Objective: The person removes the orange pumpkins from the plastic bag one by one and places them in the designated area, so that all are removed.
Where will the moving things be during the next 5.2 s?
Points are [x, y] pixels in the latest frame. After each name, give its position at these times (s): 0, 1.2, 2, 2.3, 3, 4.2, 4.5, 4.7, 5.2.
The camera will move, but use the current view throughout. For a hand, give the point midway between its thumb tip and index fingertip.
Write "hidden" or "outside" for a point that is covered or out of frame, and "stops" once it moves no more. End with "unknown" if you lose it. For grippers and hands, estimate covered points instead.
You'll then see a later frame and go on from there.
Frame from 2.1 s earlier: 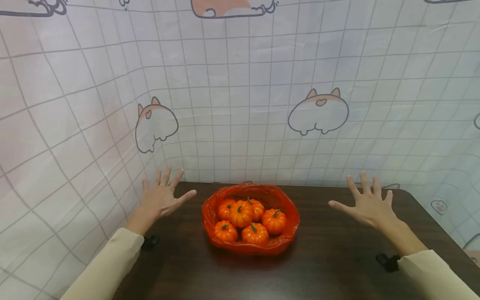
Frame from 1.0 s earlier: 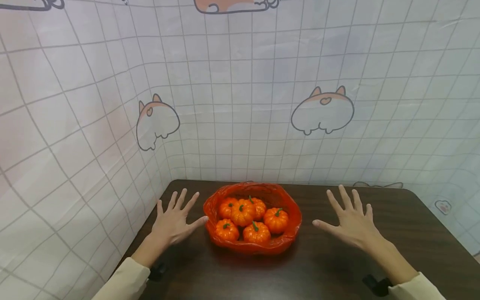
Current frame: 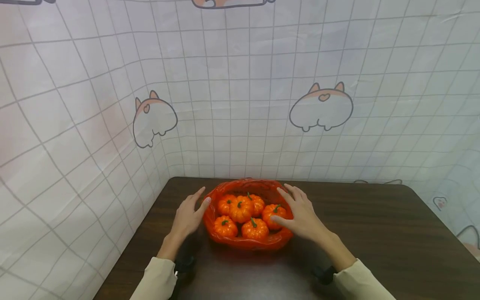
small orange pumpkin: [241, 209] [241, 209] [241, 209] [242, 209] [250, 206] [280, 191] [289, 188] [296, 187] [307, 189]
right hand: [272, 201] [244, 203] [241, 204] [241, 205] [250, 202] [282, 188] [292, 186] [298, 184] [308, 186]

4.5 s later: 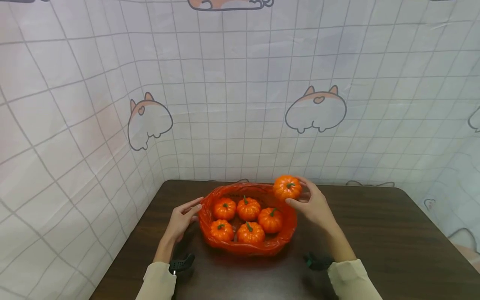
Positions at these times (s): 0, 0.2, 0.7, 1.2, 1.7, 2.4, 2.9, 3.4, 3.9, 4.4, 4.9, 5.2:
small orange pumpkin: [287, 189] [293, 188] [304, 190] [306, 197] [306, 204] stops
right hand: [289, 187] [295, 185] [304, 186] [306, 194] [306, 201] [305, 201] [306, 201] [307, 201] [310, 189] [287, 190] [272, 203] [273, 206]

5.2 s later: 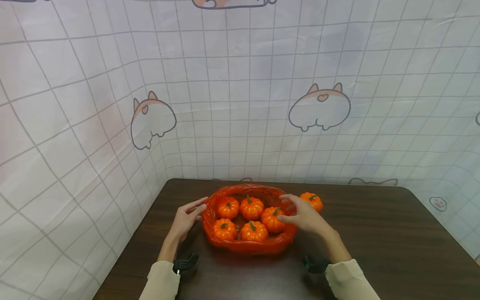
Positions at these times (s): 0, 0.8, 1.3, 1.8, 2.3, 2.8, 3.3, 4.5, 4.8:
small orange pumpkin: [274, 219] [274, 219] [273, 219] [273, 220] [273, 216] [273, 213] [273, 210] [295, 200] [306, 195]
right hand: [277, 205] [274, 213] [273, 214] [272, 215] [272, 213] [272, 209] [272, 206] [295, 196] [304, 192]

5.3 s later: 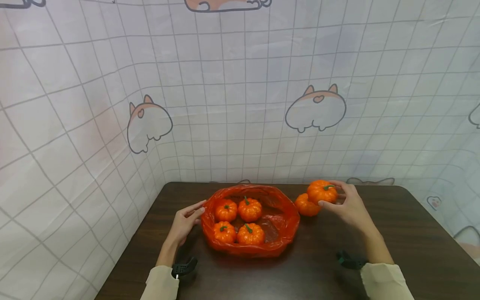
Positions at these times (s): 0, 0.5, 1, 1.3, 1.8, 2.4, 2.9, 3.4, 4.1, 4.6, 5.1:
small orange pumpkin: [322, 193] [334, 193] [335, 198] [337, 203] [336, 207] stops
right hand: [320, 189] [332, 190] [334, 195] [335, 199] [333, 204] [332, 203] [331, 202] [330, 201] [334, 195] [315, 189] [286, 199]

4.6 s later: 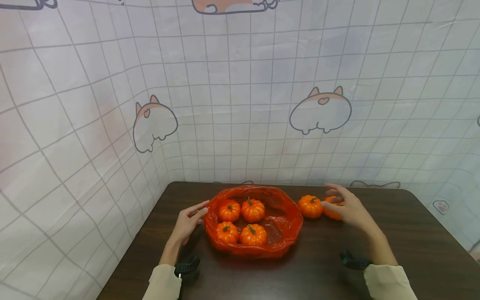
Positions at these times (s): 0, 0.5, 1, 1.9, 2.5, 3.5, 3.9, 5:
small orange pumpkin: [253, 235] [253, 235] [253, 235] [253, 235] [254, 235] [257, 228] [260, 224] [285, 214]
right hand: [319, 191] [289, 200] [265, 217] [253, 225] [253, 228] [256, 220] [259, 216] [283, 208]

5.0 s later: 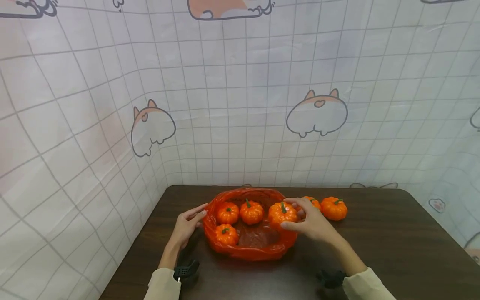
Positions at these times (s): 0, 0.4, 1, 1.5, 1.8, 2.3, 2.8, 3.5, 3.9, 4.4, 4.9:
small orange pumpkin: [283, 216] [295, 211] [311, 203] [329, 199] [338, 197] [356, 198] [362, 202] [362, 209] [364, 211] [361, 210] [359, 209]
right hand: [281, 210] [293, 204] [310, 196] [326, 191] [336, 191] [352, 191] [360, 196] [360, 203] [361, 205] [357, 202] [355, 201]

